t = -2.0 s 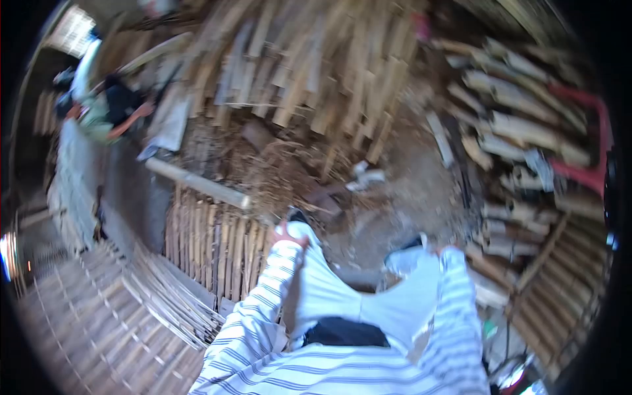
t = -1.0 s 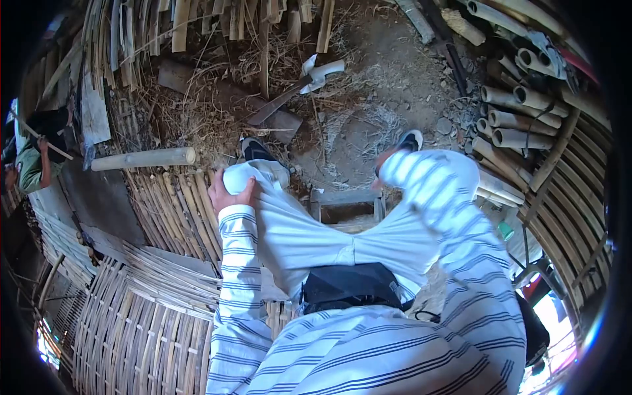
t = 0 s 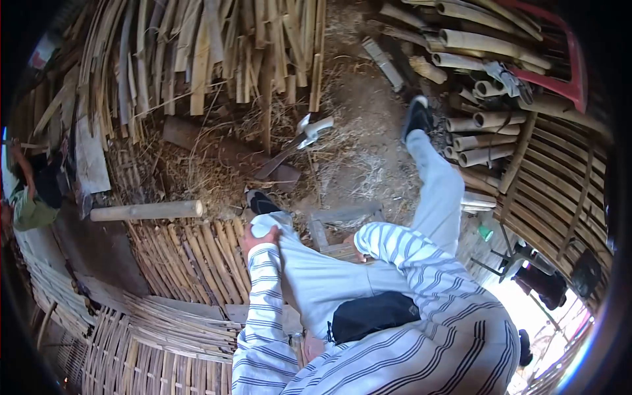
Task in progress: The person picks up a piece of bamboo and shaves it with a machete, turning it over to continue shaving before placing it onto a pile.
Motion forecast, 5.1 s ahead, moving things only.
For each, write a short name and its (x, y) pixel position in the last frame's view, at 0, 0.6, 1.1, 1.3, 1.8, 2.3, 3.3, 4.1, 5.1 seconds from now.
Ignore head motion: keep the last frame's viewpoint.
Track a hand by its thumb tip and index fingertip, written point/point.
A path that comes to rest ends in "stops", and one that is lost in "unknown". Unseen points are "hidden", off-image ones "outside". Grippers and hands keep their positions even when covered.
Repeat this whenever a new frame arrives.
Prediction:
machete with pale handle: (291, 150) (291, 150) (291, 150) (291, 150) (292, 148) (286, 141) (287, 138) outside outside
left hand: (276, 228)/(251, 223) (294, 211)/(266, 217) (294, 212)/(269, 221) (291, 220)/(266, 230) (297, 246)/(273, 262) (290, 249)/(267, 261) (303, 292)/(295, 294) (246, 48)/(220, 48) (224, 35)/(199, 39)

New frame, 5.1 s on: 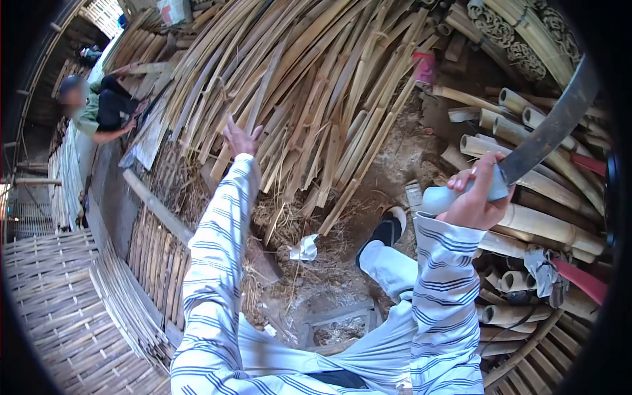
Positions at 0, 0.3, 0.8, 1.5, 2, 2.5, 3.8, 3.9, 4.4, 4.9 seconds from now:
machete with pale handle: (538, 146) (525, 146) (512, 128) (527, 141) (540, 131) (357, 44) (250, 139) (255, 133) (215, 148) (200, 189)
long split bamboo strip: (291, 178) (291, 178) (294, 175) (399, 181) (336, 168) (222, 331) (126, 338) (125, 338) (95, 347) (89, 298)
left hand: (256, 126)/(233, 118) (274, 184)/(265, 175) (283, 220)/(276, 207) (293, 235)/(294, 225) (264, 261)/(269, 252) outside/(191, 375) (115, 356)/(104, 345) (114, 356)/(103, 347) (90, 362)/(80, 353) (77, 318)/(68, 307)
right hand: (488, 154)/(495, 155) (487, 151)/(490, 152) (477, 143)/(482, 144) (488, 146)/(493, 147) (473, 158)/(488, 159) (328, 168)/(348, 157) (262, 227)/(274, 213) (270, 225)/(281, 210) (241, 241)/(250, 230) (213, 233)/(217, 223)

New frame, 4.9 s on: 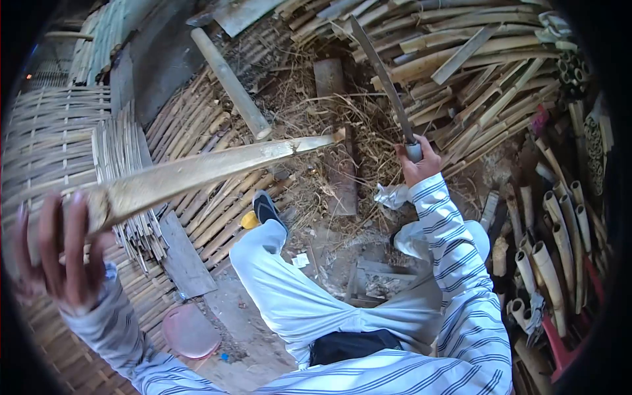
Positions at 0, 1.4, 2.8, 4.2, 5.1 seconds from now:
machete with pale handle: (389, 91) hidden (372, 307) (368, 203) (378, 147)
long split bamboo strip: (173, 178) outside outside (203, 185) (188, 132)
left hand: (96, 225)/(75, 195) outside outside (92, 185)/(113, 177) (61, 160)/(89, 102)
right hand: (401, 148)/(411, 140) (325, 375)/(335, 374) (329, 324)/(343, 325) (336, 240)/(349, 242) (353, 178)/(365, 179)

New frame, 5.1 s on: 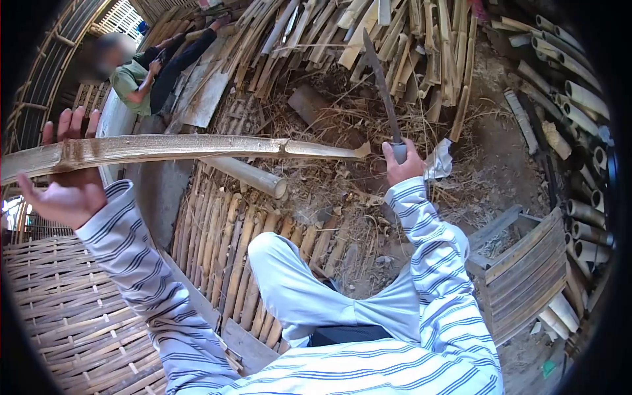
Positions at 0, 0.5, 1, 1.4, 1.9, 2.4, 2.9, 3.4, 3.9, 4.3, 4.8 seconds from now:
machete with pale handle: (384, 97) (384, 102) (375, 119) (366, 133) (355, 166) (341, 130) (342, 128) (355, 158) (356, 161) (341, 126) (355, 159)
long split bamboo strip: (168, 147) (188, 92) (179, 104) (171, 115) (182, 150) (182, 141) (194, 140) (177, 142) (176, 136) (184, 141) (175, 139)
left hand: (27, 167)/(59, 118) (17, 134)/(25, 147) unknown
right hand: (385, 144)/(397, 141) (374, 144)/(381, 147) unknown

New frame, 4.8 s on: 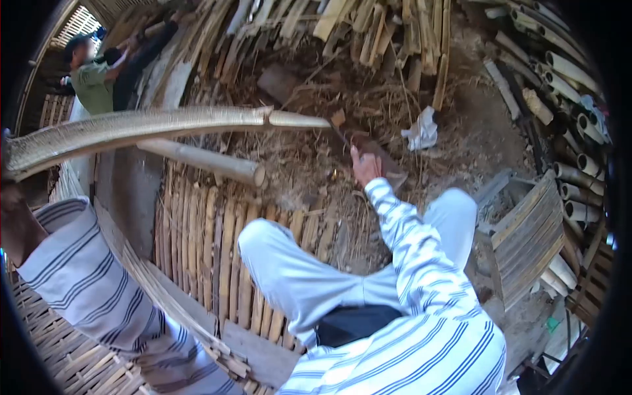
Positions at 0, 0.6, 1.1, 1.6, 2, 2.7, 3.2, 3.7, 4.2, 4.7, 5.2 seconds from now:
machete with pale handle: (338, 133) (347, 136) (345, 121) (352, 131) (340, 127) (330, 96) (310, 56) (289, 77) (260, 100) (294, 98) (305, 111)
long split bamboo strip: (138, 125) (151, 117) (158, 120) (148, 138) (157, 135) (126, 140) (44, 97) (25, 107) (29, 120) hidden hidden
right hand: (353, 154)/(359, 165) (358, 151)/(369, 157) (355, 150)/(356, 156) (360, 148)/(354, 170) (354, 166)/(357, 173) (355, 147)/(353, 168) (375, 157)/(356, 166) (321, 116)/(327, 150) (310, 145)/(321, 168) (330, 173)/(344, 149) (345, 189)/(355, 164)

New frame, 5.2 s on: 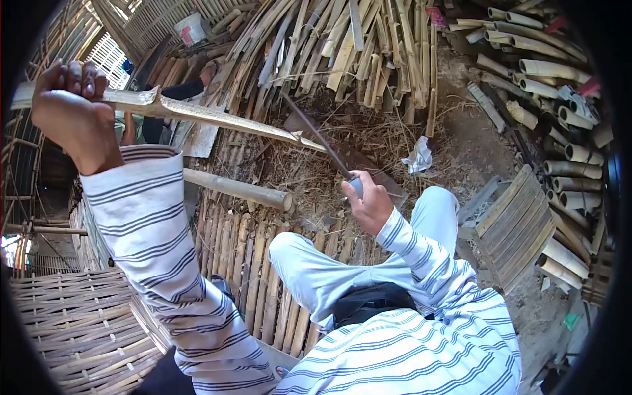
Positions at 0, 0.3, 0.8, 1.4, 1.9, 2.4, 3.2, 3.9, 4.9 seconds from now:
machete with pale handle: (323, 141) (320, 151) (323, 66) (322, 101) (347, 137) (367, 87) (358, 59) (329, 172) (305, 130)
long split bamboo strip: (178, 109) (181, 109) (185, 114) (196, 109) (196, 122) (195, 100) (303, 93) (198, 181) (202, 148)
left hand: (63, 60)/(62, 88) (63, 69)/(63, 89) (57, 71)/(65, 86) (51, 75)/(67, 67) (46, 97)/(52, 82) unknown
right hand: (347, 182)/(353, 171) (325, 167)/(333, 161) (333, 106)/(333, 129) (346, 148)/(354, 146) (361, 171)/(368, 171) (353, 157)/(373, 140) (319, 56)/(333, 54) (323, 203)/(328, 205) (329, 173)/(337, 164)

